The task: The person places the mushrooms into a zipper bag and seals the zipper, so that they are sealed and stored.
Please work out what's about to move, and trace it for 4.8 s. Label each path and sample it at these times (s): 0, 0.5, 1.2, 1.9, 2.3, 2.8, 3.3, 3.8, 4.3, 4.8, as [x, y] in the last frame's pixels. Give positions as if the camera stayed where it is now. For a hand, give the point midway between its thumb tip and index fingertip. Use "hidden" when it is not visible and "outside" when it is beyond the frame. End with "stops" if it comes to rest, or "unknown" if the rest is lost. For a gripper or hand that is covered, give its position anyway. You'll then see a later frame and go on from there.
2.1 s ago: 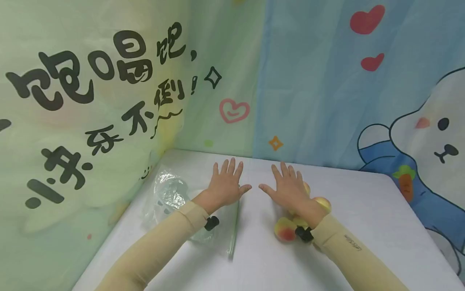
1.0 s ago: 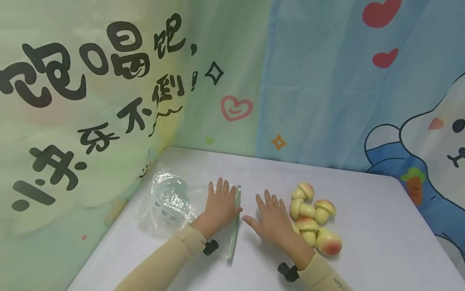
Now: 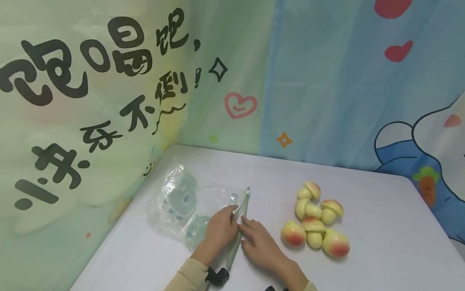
clear zipper bag with green print: [198, 210] [200, 209] [210, 205] [209, 203] [210, 199] [209, 201] [205, 201] stops
yellow toy mushroom with red cap: [293, 234] [293, 234] [293, 234] [293, 234] [293, 234] [293, 234] [293, 234] [281, 227] [274, 224] [252, 216]
left hand: [241, 210] [231, 205] [226, 205] [236, 208] [227, 204] [232, 202] stops
right hand: [246, 230] [246, 232] [253, 227] [250, 230] [251, 231] [252, 227] [288, 211] [286, 218] [277, 219] [257, 212]

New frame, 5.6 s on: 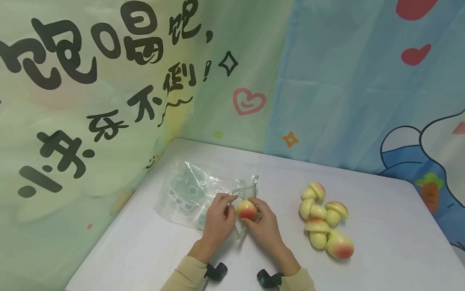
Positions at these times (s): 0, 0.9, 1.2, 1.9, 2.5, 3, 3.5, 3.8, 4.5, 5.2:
yellow toy mushroom with red cap: [318, 232] [318, 232] [318, 232] [318, 232] [307, 234] [304, 236] [295, 225] [282, 219] [255, 209] [247, 204]
right hand: [251, 207] [259, 208] [280, 202] [323, 212] [304, 222] [299, 229] [292, 220] [282, 215] [258, 206] [250, 201]

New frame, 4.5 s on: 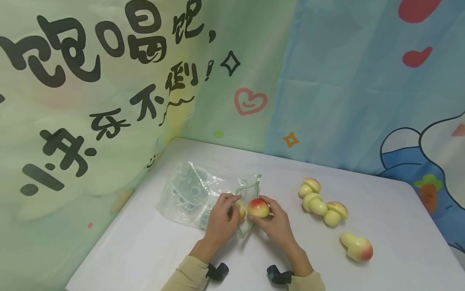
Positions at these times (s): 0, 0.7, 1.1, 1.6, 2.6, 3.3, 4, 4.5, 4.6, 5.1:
yellow toy mushroom with red cap: [258, 209] [250, 203] [246, 205] [244, 205] [248, 202] stops
yellow toy mushroom with red cap: [357, 247] [357, 247] [357, 247] [357, 247] [357, 247] [361, 245] [362, 245] [347, 233] [340, 228] [305, 213]
right hand: [260, 205] [252, 200] [246, 203] [252, 204] [321, 205] [355, 231] [361, 238] [348, 228] [341, 224] [309, 211]

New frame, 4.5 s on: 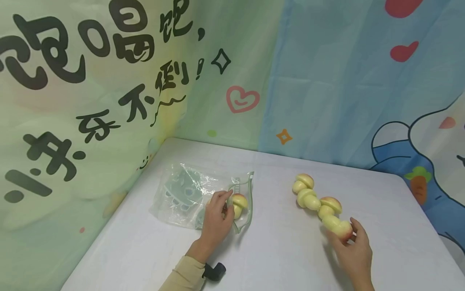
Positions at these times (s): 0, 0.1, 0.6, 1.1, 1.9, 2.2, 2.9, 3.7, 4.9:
yellow toy mushroom with red cap: [338, 227] [331, 223] [299, 210] [269, 204] [246, 202] [243, 204] [238, 208] stops
right hand: [341, 222] [335, 219] [303, 207] [275, 204] [253, 201] [248, 204] [245, 205] [303, 193] [333, 200]

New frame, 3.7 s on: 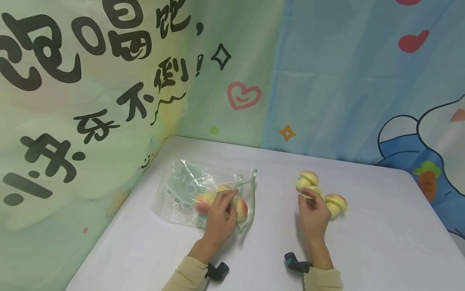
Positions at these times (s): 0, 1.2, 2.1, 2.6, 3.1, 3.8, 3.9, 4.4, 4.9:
yellow toy mushroom with red cap: [335, 205] [333, 205] [336, 207] [342, 205] [324, 197] [295, 195] [286, 197] [256, 206] [252, 207]
right hand: [306, 192] [337, 198] [340, 204] [345, 201] [328, 195] [299, 195] [291, 196] [261, 205] [257, 205]

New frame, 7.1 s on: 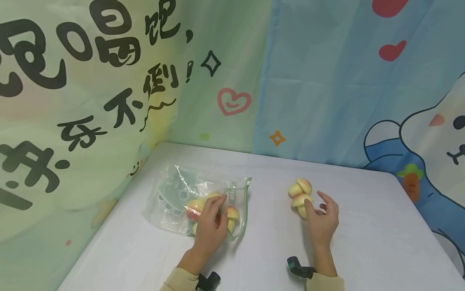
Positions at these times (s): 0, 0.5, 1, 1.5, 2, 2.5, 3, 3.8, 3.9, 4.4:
yellow toy mushroom with red cap: [302, 205] [302, 204] [301, 204] [289, 202] [257, 206] [247, 212] [239, 214] [234, 226] stops
right hand: [315, 195] [313, 196] [307, 201] [295, 199] [264, 202] [253, 209] [246, 212] [235, 219] [234, 218] [243, 213]

